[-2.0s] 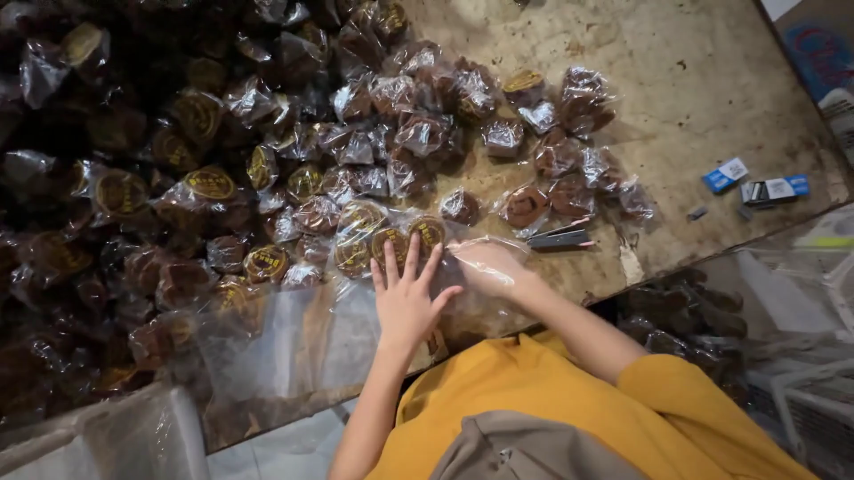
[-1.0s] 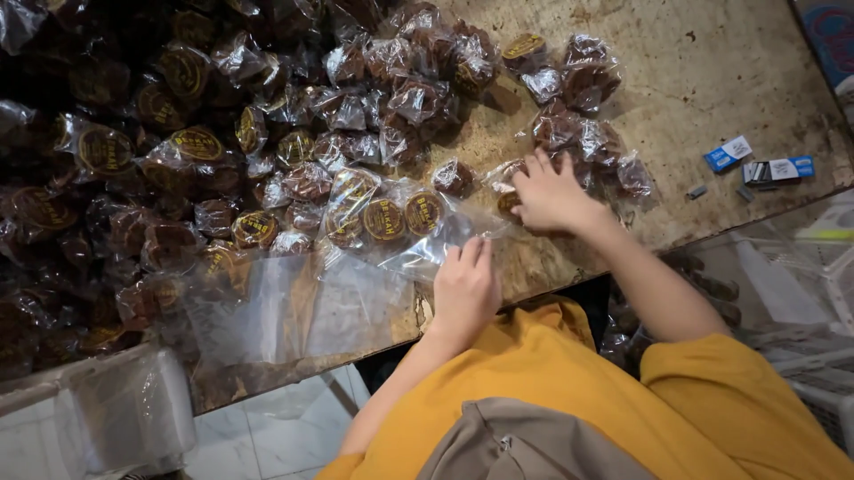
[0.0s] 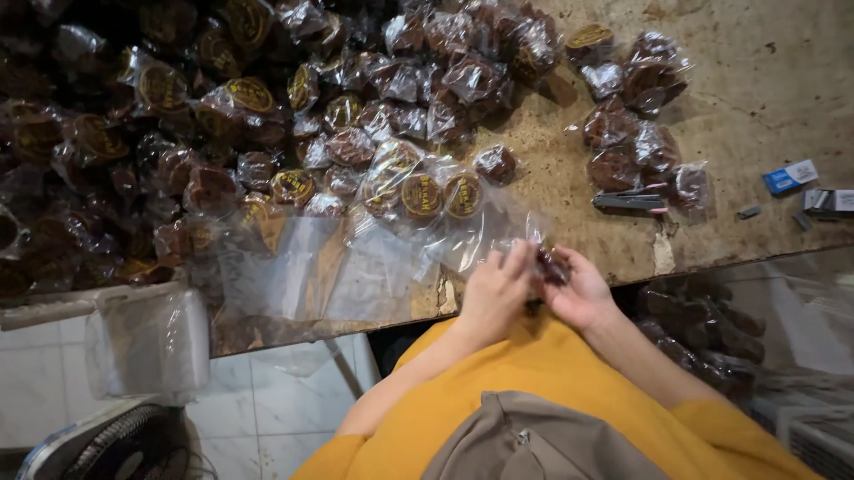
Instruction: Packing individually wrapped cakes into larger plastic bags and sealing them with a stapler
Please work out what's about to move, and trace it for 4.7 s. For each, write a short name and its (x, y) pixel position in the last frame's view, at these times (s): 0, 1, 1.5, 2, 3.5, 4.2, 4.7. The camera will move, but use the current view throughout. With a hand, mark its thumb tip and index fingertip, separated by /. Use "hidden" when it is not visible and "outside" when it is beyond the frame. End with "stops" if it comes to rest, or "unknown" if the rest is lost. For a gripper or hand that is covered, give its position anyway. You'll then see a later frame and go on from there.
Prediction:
clear plastic bag of cakes: (447, 213) (448, 227) (449, 216) (444, 213) (441, 216) (426, 210) (415, 234)
wrapped brown cake with gold label: (550, 267) (469, 260) (453, 249) (437, 239) (439, 237) (444, 228) hidden
left hand: (518, 271)/(533, 247) (492, 310)/(474, 314) (515, 313)/(471, 244) (515, 311)/(470, 239) (419, 274)/(414, 252) (446, 271)/(450, 242) (421, 251)/(406, 207)
right hand: (552, 242)/(540, 243) (498, 276)/(498, 275) (495, 277)/(492, 272) (465, 272)/(468, 263) (520, 267)/(504, 243) (487, 234)/(471, 220) (458, 244)/(444, 246)

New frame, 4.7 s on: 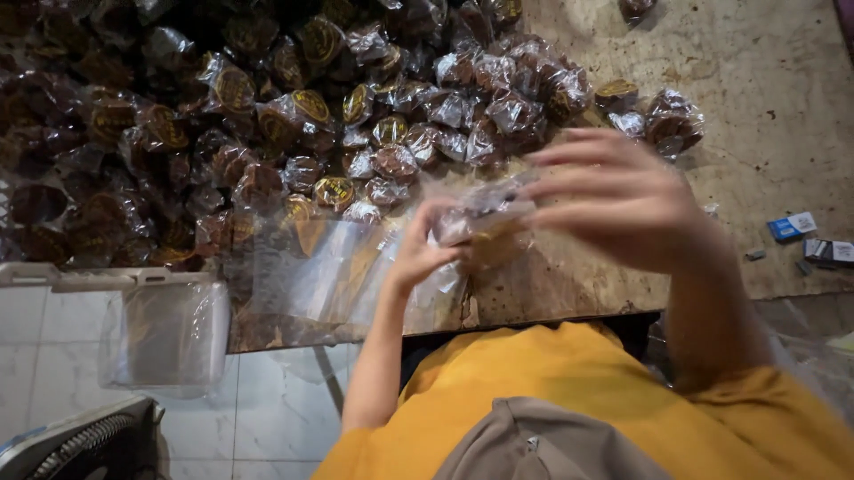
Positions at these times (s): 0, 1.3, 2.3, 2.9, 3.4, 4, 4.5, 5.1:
clear plastic bag of cakes: (480, 224) (508, 225) (502, 203) (516, 210) (522, 233) (512, 239) (527, 243) (529, 243)
metal stapler: (649, 233) (649, 233) (649, 233) (649, 233) (649, 233) (649, 233) (653, 223) (658, 211)
left hand: (469, 249)/(459, 208) (497, 229)/(490, 217) (491, 156)/(512, 166) (509, 198)/(516, 193) (518, 245)/(507, 245) (489, 235)/(504, 224) (508, 254)/(500, 258) (522, 262)/(514, 269)
right hand: (544, 222)/(534, 222) (563, 186)/(570, 180) (501, 184)/(507, 180) (524, 185)/(539, 182) (543, 242)/(543, 235) (521, 247)/(524, 222) (587, 237)/(592, 222) (643, 214)/(650, 214)

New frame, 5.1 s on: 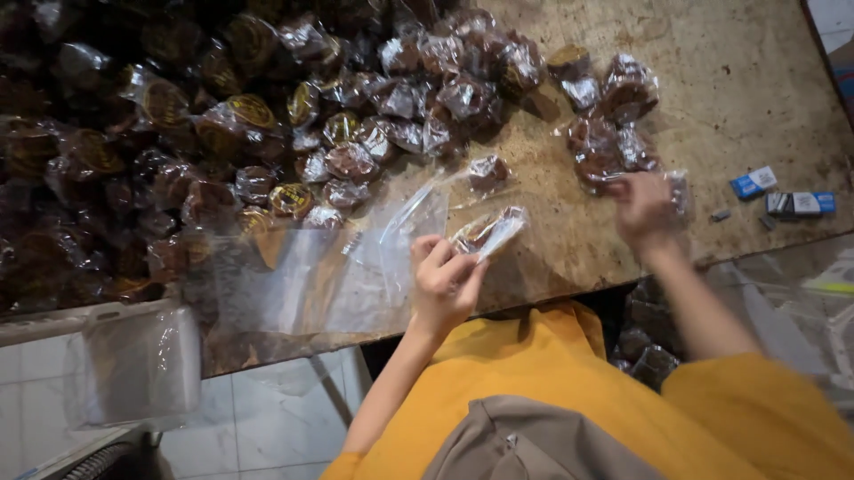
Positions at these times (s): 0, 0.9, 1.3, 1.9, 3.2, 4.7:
clear plastic bag of cakes: (488, 237) (479, 236) (439, 219) (656, 278) hidden hidden
clear plastic bag: (394, 253) (394, 253) (394, 253) (394, 253) (404, 233) (335, 182)
metal stapler: (622, 184) (498, 256) (550, 201) (617, 192) stops
wrapped brown cake with gold label: (567, 63) (567, 63) (567, 63) (567, 63) (567, 63) (518, 151)
wrapped brown cake: (580, 92) (580, 92) (580, 92) (580, 92) (580, 92) (524, 154)
left hand: (484, 257)/(477, 266) (472, 269)/(469, 280) (463, 246)/(397, 240) (563, 292)/(558, 242) (402, 232)/(396, 228) (404, 210)/(383, 219)
right hand: (607, 190)/(614, 188) (495, 270)/(482, 255) (567, 210)/(539, 177) (665, 245)/(652, 209) (592, 73)/(593, 50) (508, 147)/(518, 158)

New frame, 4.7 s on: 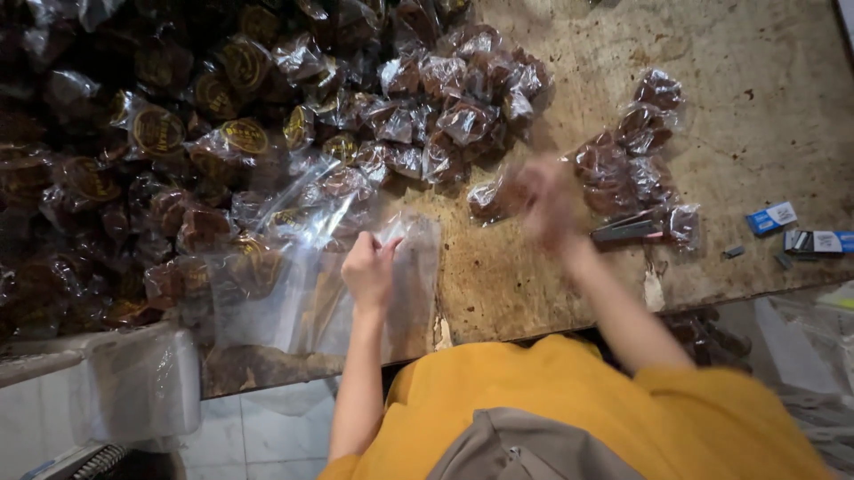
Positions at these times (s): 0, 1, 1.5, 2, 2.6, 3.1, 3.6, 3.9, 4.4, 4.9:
clear plastic bag: (327, 220) (467, 267) (457, 245) (457, 248) (445, 236) (451, 240) (438, 248) (444, 246) (443, 246) (449, 237)
wrapped brown cake with gold label: (518, 191) (504, 286) (499, 253) (479, 249) hidden hidden hidden hidden hidden hidden
wrapped brown cake: (523, 195) (514, 278) (508, 257) hidden hidden hidden hidden hidden hidden hidden
wrapped brown cake with gold label: (522, 96) (522, 96) (522, 96) (522, 96) (517, 88) (518, 62) (525, 82) (520, 101) (528, 301) (487, 234)
left hand: (401, 241)/(379, 251) (477, 273)/(471, 277) (487, 290)/(511, 268) (464, 276)/(474, 244) (467, 262)/(470, 231) (453, 250)/(463, 217) (448, 263)/(454, 233) (479, 267)/(461, 230) (488, 262)/(501, 237) (492, 239)/(487, 207)
right hand: (506, 185)/(517, 196) (517, 257)/(488, 252) (521, 245)/(509, 250) (465, 255)/(482, 239) (506, 125)/(522, 75) (507, 73)/(542, 51) (517, 71)/(540, 63) (503, 108)/(529, 65) (539, 298)/(503, 280) (480, 243)/(496, 214)

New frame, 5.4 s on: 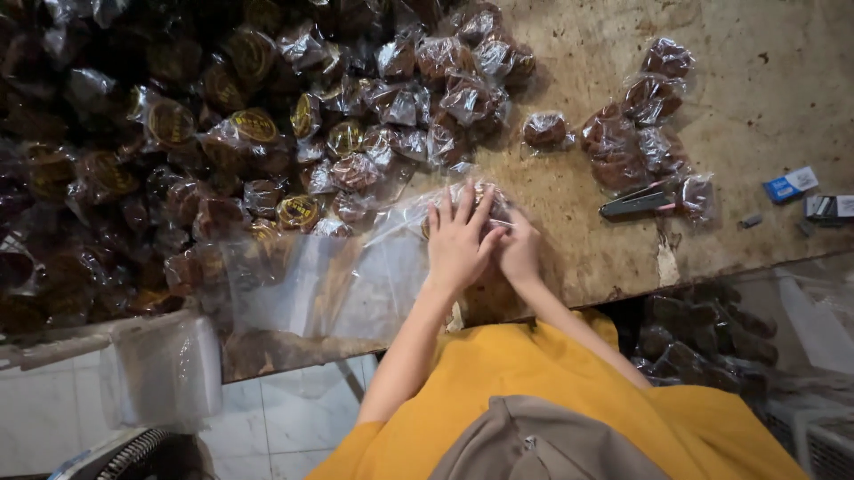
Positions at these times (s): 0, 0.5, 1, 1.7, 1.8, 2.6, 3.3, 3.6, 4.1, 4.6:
clear plastic bag: (454, 220) (454, 215) (459, 213) (453, 202) (436, 200) (453, 204) (458, 217) (449, 221) (481, 250) (495, 237)
wrapped brown cake with gold label: (488, 211) hidden hidden hidden (431, 216) (431, 216) (431, 216) (421, 223) (425, 220) hidden
wrapped brown cake: (508, 63) (508, 63) (508, 63) (513, 68) (511, 74) (540, 172) (468, 224) (461, 221) (468, 230) hidden
small wrapped brown cake: (544, 129) (544, 129) (544, 129) (544, 129) (544, 129) (532, 180) hidden hidden hidden hidden
left hand: (505, 230)/(493, 189) (507, 229)/(486, 185) (465, 204)/(459, 170) (505, 228)/(485, 173) (492, 246)/(523, 213) (483, 234)/(485, 221) (490, 247)/(500, 225) (496, 271)/(510, 256) (486, 282)/(494, 268) (440, 223)/(406, 183)
right hand: (483, 220)/(489, 213) (475, 213)/(478, 207) (469, 210)/(472, 206) (511, 62)/(529, 45) (493, 87)/(516, 65) (532, 194)/(534, 164) (495, 234)/(493, 216) (462, 251)/(478, 198) (470, 245)/(486, 203) (471, 236)/(478, 216)

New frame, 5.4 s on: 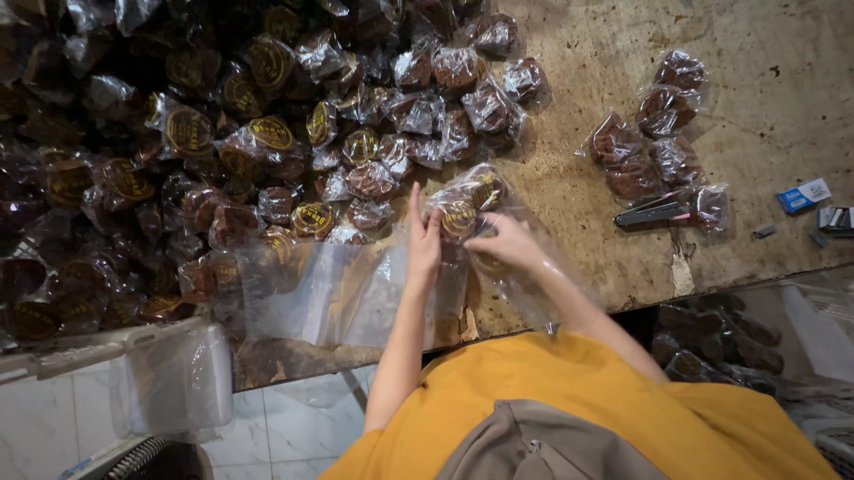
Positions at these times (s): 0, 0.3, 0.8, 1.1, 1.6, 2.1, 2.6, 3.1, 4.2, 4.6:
clear plastic bag: (491, 233) (494, 234) (492, 237) (493, 238) (500, 238) (510, 226) (513, 225) (500, 221) (508, 229) (494, 218)
left hand: (436, 206)/(412, 181) (438, 204)/(433, 181) (432, 209)/(430, 189) (450, 218)/(449, 197) (456, 216)/(489, 188) (472, 186)/(473, 163) (472, 186)/(481, 163) (480, 232)/(467, 173) (507, 230)/(503, 189) (493, 221)/(502, 192)
right hand: (456, 255)/(471, 223) (460, 255)/(476, 208) (469, 236)/(473, 215) (466, 240)/(476, 220) (477, 238)/(480, 237) (473, 195)/(490, 184) (504, 238)/(505, 214) (501, 244)/(515, 231) (519, 260)/(525, 256) (500, 222)/(501, 229)

